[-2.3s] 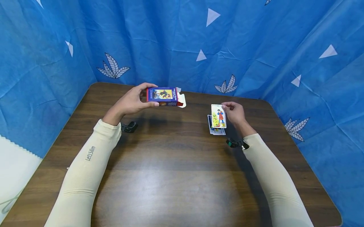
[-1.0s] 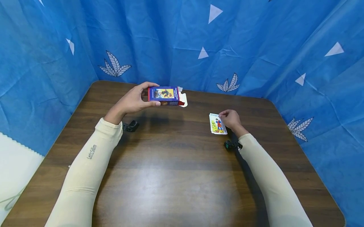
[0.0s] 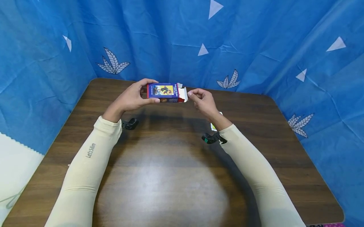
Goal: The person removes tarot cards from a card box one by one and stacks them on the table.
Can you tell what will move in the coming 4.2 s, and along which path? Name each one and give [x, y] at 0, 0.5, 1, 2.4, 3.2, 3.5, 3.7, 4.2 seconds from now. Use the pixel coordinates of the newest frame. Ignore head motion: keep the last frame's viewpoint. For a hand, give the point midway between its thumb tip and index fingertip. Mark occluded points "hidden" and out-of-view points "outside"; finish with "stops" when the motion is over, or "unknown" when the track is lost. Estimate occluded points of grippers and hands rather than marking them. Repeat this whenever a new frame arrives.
tarot card with red-robed figure: hidden hidden [181, 94] [195, 93] [213, 109] [219, 115] [220, 117] [218, 121]
right hand: [188, 94] [183, 93] [180, 100] [209, 93] [223, 100] [226, 103] [226, 105] [222, 109]

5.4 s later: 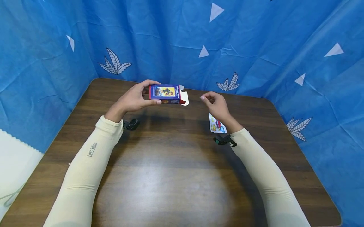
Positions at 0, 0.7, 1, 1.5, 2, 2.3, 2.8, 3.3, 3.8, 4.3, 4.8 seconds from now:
tarot card with red and yellow figure: hidden hidden hidden [189, 95] [196, 91] [199, 94] [207, 103] [215, 116] [217, 121] [216, 129] [216, 129]
right hand: [202, 98] [182, 100] [182, 101] [189, 98] [201, 91] [205, 87] [212, 90] [220, 103] [221, 112] [219, 107] [194, 94]

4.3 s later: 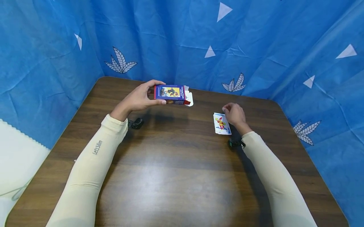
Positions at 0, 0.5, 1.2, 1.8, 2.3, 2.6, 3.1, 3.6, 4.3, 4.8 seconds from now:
tarot card with purple and orange figures: hidden hidden hidden [191, 100] [196, 97] [201, 96] [213, 107] [221, 122] stops
right hand: [224, 108] [199, 94] [187, 101] [191, 101] [204, 95] [212, 92] [222, 93] [226, 111] [223, 112] [196, 95]

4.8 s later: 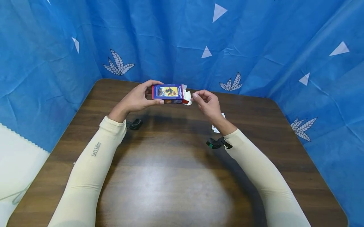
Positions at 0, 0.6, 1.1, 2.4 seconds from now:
tarot card with blue and red figure: hidden [185, 95] [194, 94] [222, 120]
right hand: [194, 95] [185, 99] [204, 95] [227, 109]

